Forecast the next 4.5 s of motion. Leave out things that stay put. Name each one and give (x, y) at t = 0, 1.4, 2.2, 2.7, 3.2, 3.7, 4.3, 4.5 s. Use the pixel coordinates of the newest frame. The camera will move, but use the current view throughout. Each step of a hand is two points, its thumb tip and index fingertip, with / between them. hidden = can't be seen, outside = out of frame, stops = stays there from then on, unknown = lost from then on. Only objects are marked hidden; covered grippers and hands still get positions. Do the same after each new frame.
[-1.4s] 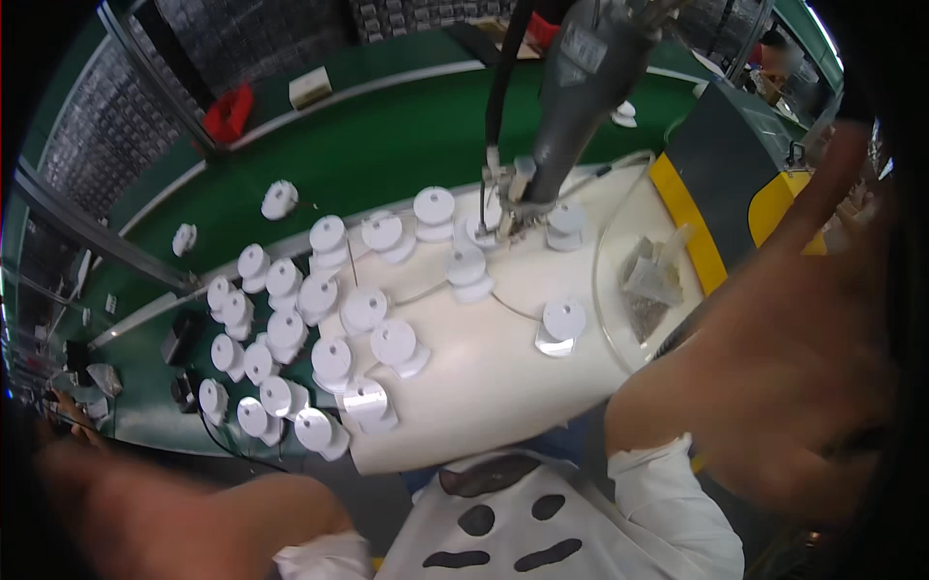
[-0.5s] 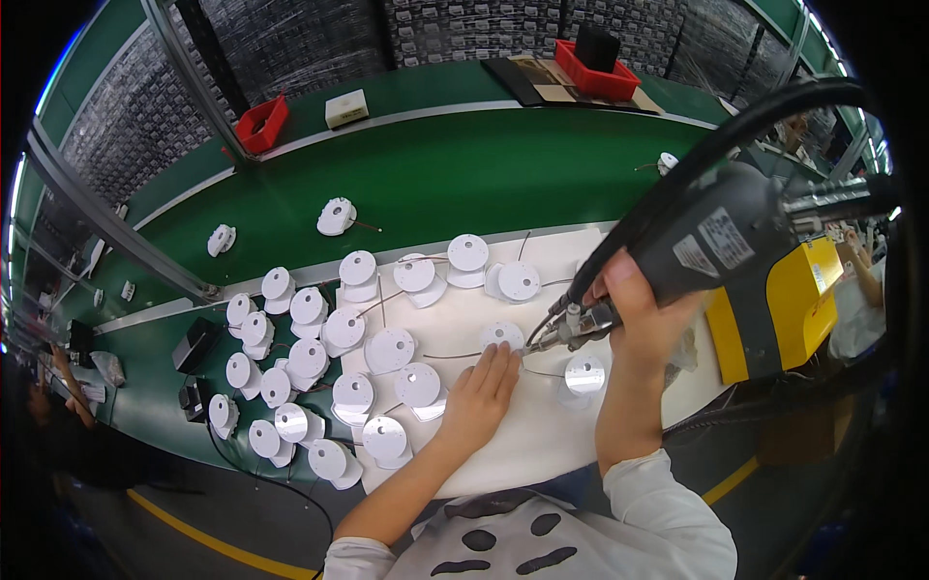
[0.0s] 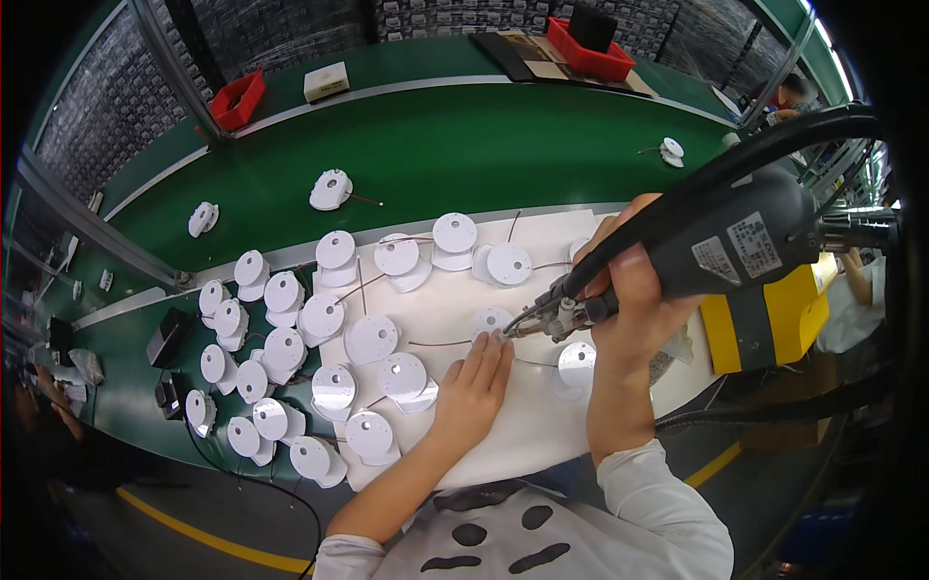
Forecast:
gray electric screwdriver: (697, 249) (703, 255) (677, 247) (741, 284) (684, 255) (748, 257) (752, 262) (728, 259)
white plastic housing with wire: (492, 329) (489, 329) (487, 330) (516, 345) (513, 343) (505, 340) (509, 336) (517, 338)
left hand: (496, 376)/(505, 344) (497, 376)/(510, 339) (499, 376)/(505, 346) (509, 388)/(520, 365) (505, 388)/(523, 360) (504, 383)/(514, 362) (503, 380)/(514, 355) (513, 379)/(521, 358)
right hand: (615, 236)/(631, 206) (620, 234)/(637, 201) (581, 240)/(604, 207) (676, 251)/(685, 220) (592, 249)/(614, 210) (696, 224)/(702, 191) (697, 232)/(711, 193) (659, 234)/(671, 192)

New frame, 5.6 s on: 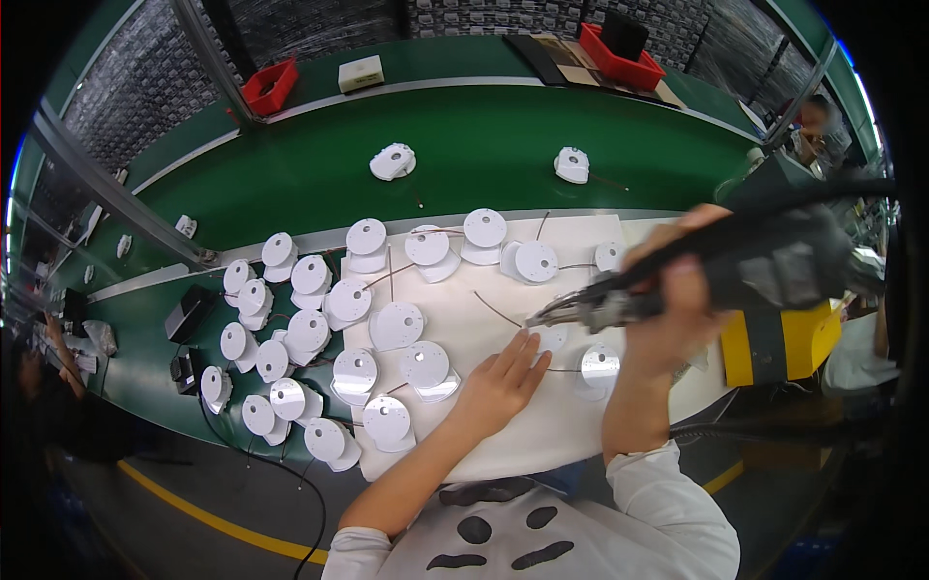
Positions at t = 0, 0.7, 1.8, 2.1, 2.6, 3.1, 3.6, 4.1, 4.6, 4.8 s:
gray electric screwdriver: (740, 273) (809, 269) (753, 255) (736, 253) (715, 246) (696, 242) (755, 274) (718, 254) (685, 251) (768, 276)
white plastic housing with wire: (544, 333) (549, 146) (642, 155) stops
white plastic housing with wire: (572, 165) (572, 165) (517, 316) (520, 315) (519, 314) (519, 314) (546, 326) stops
left hand: (527, 376)/(544, 354) (556, 174)/(553, 164) (511, 355)/(498, 345) (530, 362)/(529, 331) (530, 358)/(532, 333) (528, 357)/(531, 334) (530, 372)/(546, 350) (530, 376)/(549, 350) (526, 379)/(545, 351) (525, 372)/(548, 343)
right hand: (670, 256)/(708, 216) (776, 231)/(789, 223) (684, 241)/(702, 217) (654, 240)/(675, 211) (629, 235)/(655, 206) (616, 236)/(640, 212) (702, 241)/(712, 218) (636, 245)/(658, 211) (593, 244)/(620, 217) (730, 260)/(742, 219)

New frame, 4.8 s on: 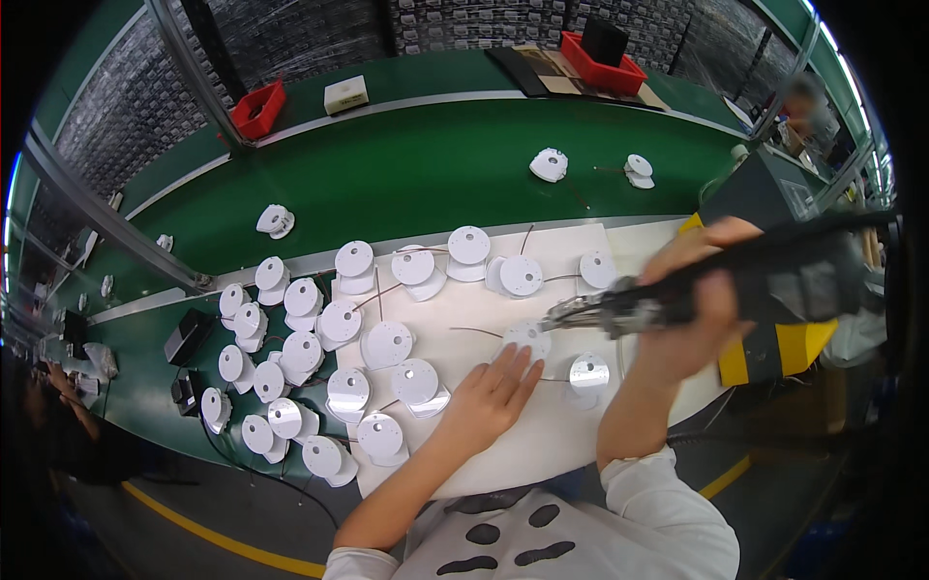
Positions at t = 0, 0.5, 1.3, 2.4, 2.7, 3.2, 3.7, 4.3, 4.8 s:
gray electric screwdriver: (748, 283) (798, 288) (775, 268) (690, 250) (681, 246) (747, 297) (698, 260) (688, 257) (705, 284)
white plastic housing with wire: (525, 342) (517, 154) (648, 170) stops
white plastic housing with wire: (549, 165) (549, 165) (538, 327) (505, 330) (505, 329) (538, 343) (544, 348) (542, 346) (534, 344)
left hand: (516, 387)/(537, 357) (531, 188)/(531, 176) (510, 340)/(501, 331) (511, 379)/(518, 349) (510, 379)/(518, 347) (522, 389)/(539, 363) (522, 390)/(538, 365) (521, 390)/(537, 365) (518, 368)/(512, 348)
right hand: (706, 270)/(719, 225) (758, 260)/(767, 232) (730, 235)/(745, 212) (609, 243)/(632, 224) (595, 246)/(617, 226) (683, 277)/(706, 226) (609, 261)/(631, 228) (601, 261)/(625, 223) (645, 270)/(654, 233)

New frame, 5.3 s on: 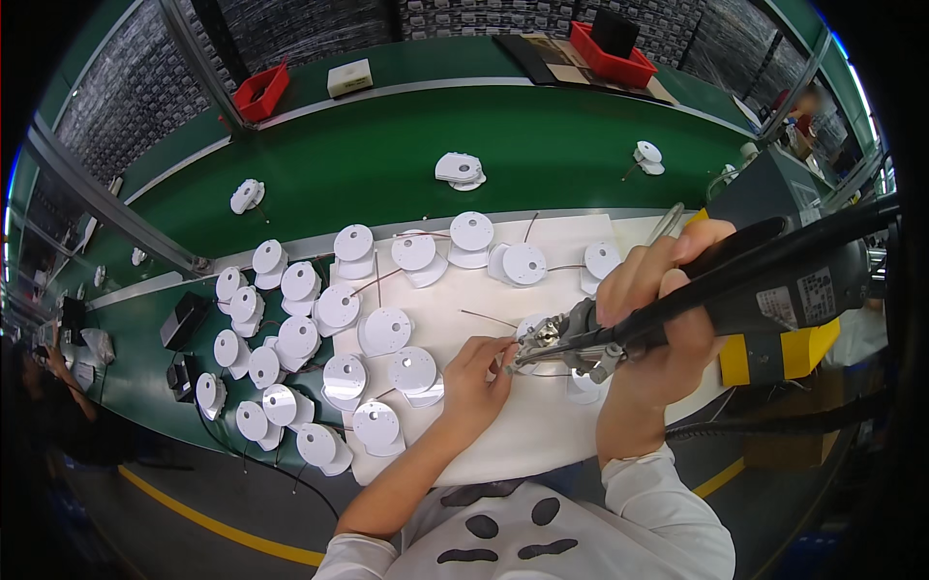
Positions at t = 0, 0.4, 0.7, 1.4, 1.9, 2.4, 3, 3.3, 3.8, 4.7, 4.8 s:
gray electric screwdriver: (740, 297) (730, 278) (705, 249) (684, 232) (797, 299) (790, 267) (751, 245) (750, 244) (771, 254) (759, 251) (751, 251)
white plastic housing with wire: (534, 333) (538, 339) (540, 340) (537, 336) (528, 321) (496, 146) (596, 149) stops
white plastic housing with wire: (460, 171) (460, 171) (460, 171) (460, 171) (460, 171) (460, 171) (538, 197) (493, 379) (541, 306) (511, 334) (507, 331)
left hand: (512, 352)/(512, 339) (524, 366)/(519, 336) (532, 376)/(531, 347) (532, 377)/(530, 348) (525, 357)/(520, 329) (501, 176)/(490, 152) (554, 205)/(541, 211) (513, 354)/(508, 357) (523, 348)/(504, 309) (519, 364)/(508, 336) (519, 358)/(509, 327)
right hand: (673, 274)/(681, 238) (657, 260)/(669, 223) (624, 238)/(651, 203) (600, 230)/(623, 213) (771, 265)/(774, 229) (745, 230)/(756, 217) (735, 235)/(737, 219) (747, 225)/(749, 208) (724, 227)/(732, 212) (688, 237)/(713, 212) (679, 236)/(704, 213)

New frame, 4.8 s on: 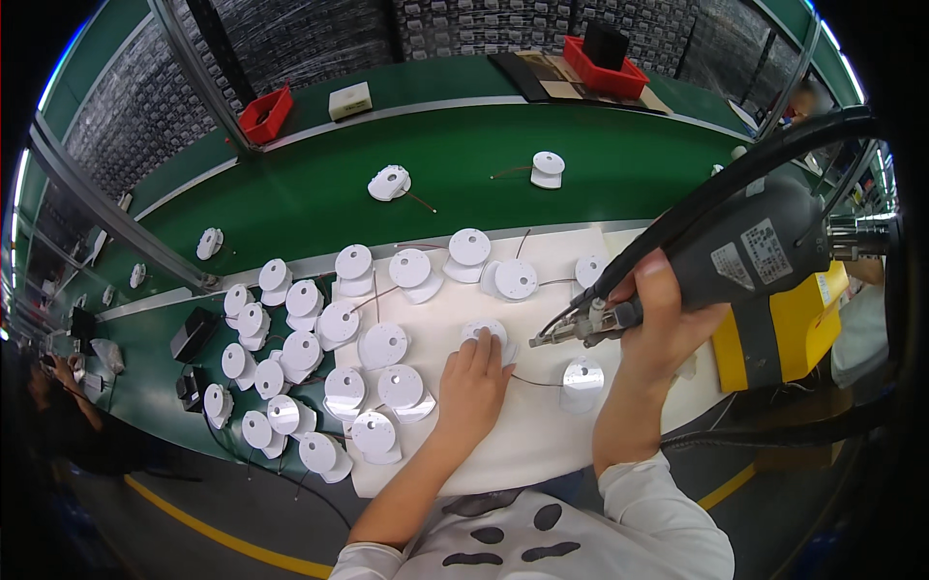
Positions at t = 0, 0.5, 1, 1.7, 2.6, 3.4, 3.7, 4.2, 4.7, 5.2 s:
gray electric screwdriver: (718, 255) (684, 244) (655, 238) (699, 258) (751, 270) (695, 273) (704, 290) (697, 263) (668, 245) (645, 240)
white plastic housing with wire: (486, 342) (510, 336) (508, 335) (534, 346) (533, 344) (529, 344) (529, 344) (533, 345) (529, 345) (523, 347)
left hand: (510, 369)/(499, 339) (520, 376)/(528, 344) (520, 377)/(526, 348) (525, 385)/(537, 360) (525, 385)/(536, 361) (509, 364)/(507, 335) (510, 358)/(512, 345) (522, 375)/(517, 345) (528, 381)/(526, 355) (527, 382)/(525, 355)
right hand: (640, 246)/(668, 220) (598, 240)/(625, 207) (578, 240)/(590, 220) (626, 245)/(650, 202) (709, 229)/(723, 202) (625, 257)/(640, 219) (632, 270)/(647, 230) (624, 247)/(643, 208) (582, 240)/(605, 216) (556, 238)/(578, 223)

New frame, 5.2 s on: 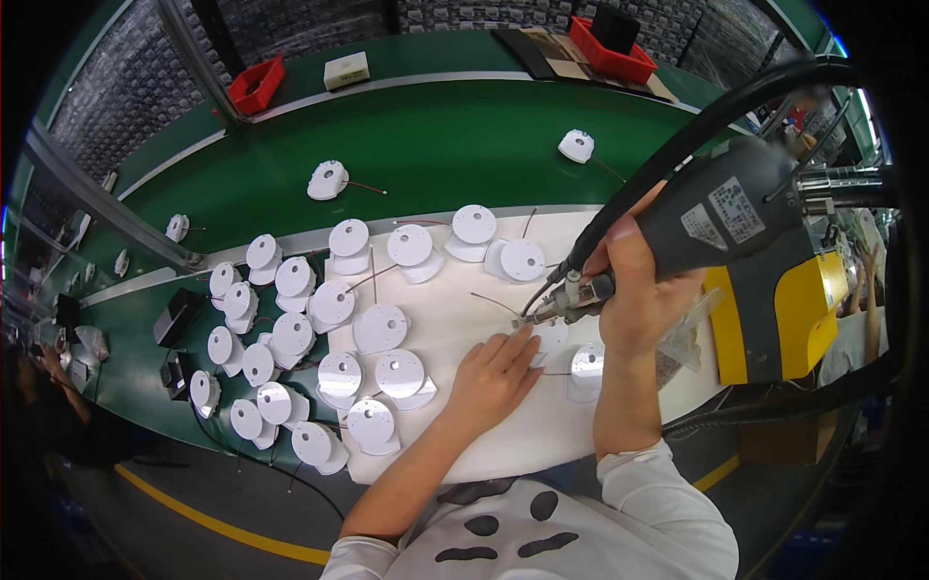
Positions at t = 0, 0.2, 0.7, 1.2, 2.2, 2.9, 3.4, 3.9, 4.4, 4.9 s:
gray electric screwdriver: (697, 229) (762, 265) (815, 285) (795, 281) (739, 247) (712, 230) (747, 258) (725, 252) (713, 237) (791, 282)
white plastic housing with wire: (544, 333) (550, 328) (569, 143) (607, 116) stops
white plastic housing with wire: (576, 145) (576, 145) (576, 145) (612, 141) (528, 332) (525, 313) (541, 325) (556, 328) (552, 329) (543, 313)
left hand: (535, 368)/(536, 341) (542, 363)/(546, 336) (560, 184)/(556, 159) (602, 162)/(602, 160) (510, 374)/(508, 344) (526, 358)/(528, 332) (523, 366)/(533, 342) (524, 375)/(543, 346) (527, 373)/(544, 349) (522, 362)/(534, 342)
right hand: (608, 220)/(628, 206) (714, 233)/(722, 209) (786, 256)/(792, 233) (768, 255)/(781, 235) (656, 238)/(675, 211) (625, 227)/(645, 203) (686, 231)/(698, 201) (643, 235)/(671, 209) (630, 226)/(656, 203) (754, 257)/(763, 222)

